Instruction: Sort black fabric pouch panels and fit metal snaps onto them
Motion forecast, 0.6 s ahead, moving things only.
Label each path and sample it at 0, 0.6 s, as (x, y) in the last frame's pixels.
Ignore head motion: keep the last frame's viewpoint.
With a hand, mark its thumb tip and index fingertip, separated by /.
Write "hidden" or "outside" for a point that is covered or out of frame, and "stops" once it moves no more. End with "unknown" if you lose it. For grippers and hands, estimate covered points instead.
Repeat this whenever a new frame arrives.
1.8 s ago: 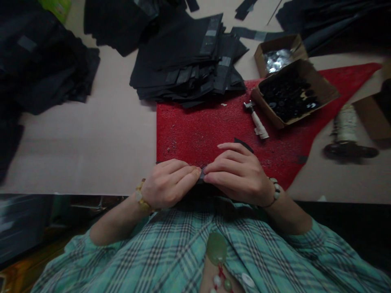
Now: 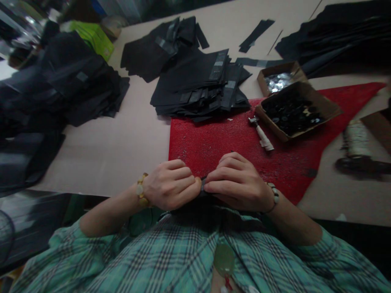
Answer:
left hand: (199, 187)/(197, 187) (195, 189)/(184, 190)
right hand: (210, 193)/(205, 190) (201, 184)/(201, 186)

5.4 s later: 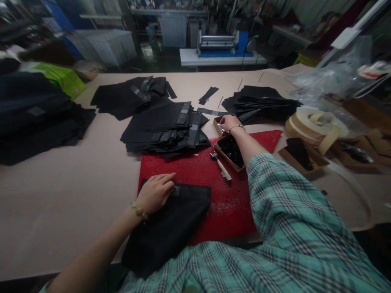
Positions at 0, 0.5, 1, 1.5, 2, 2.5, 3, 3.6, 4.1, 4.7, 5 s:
black fabric pouch panel: (167, 223) (181, 205) (180, 205) (179, 205) (179, 210) (181, 206) stops
left hand: (172, 187)/(174, 188) (170, 176)/(170, 172) (169, 177)/(171, 172) (170, 175)/(172, 170) (174, 179)/(176, 174) (174, 173)/(177, 169) (174, 173)/(176, 170) stops
right hand: (221, 126)/(221, 124) (221, 127)/(221, 126) (218, 122)/(216, 119) (214, 126)/(213, 124) (174, 174)/(176, 171) (181, 170)/(176, 167) (180, 171)/(176, 168) (179, 172)/(175, 169) (180, 172)/(175, 169) (180, 171)/(175, 169) (181, 169)/(178, 166)

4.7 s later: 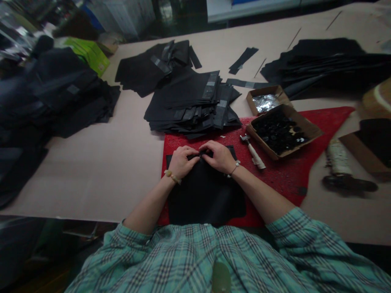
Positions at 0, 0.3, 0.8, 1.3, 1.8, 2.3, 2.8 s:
small white-handled hammer: (253, 151) (253, 151) (254, 150) (216, 154) (210, 145) (201, 143) (183, 151)
right hand: (205, 155)/(199, 152) (206, 153)/(203, 149) (253, 160)/(256, 153) (212, 163)/(210, 157) (204, 151)/(204, 146) (200, 152)/(198, 151) (193, 155)/(187, 154)

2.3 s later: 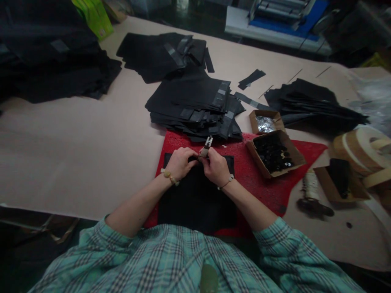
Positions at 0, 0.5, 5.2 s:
black fabric pouch panel: (197, 195) (195, 198) (204, 190)
small white-handled hammer: (206, 149) (185, 153) (242, 158)
left hand: (197, 162)/(198, 158) (193, 160)/(196, 154) (240, 227)/(231, 214)
right hand: (202, 158)/(200, 156) (195, 159)/(188, 156) (243, 221)/(235, 212)

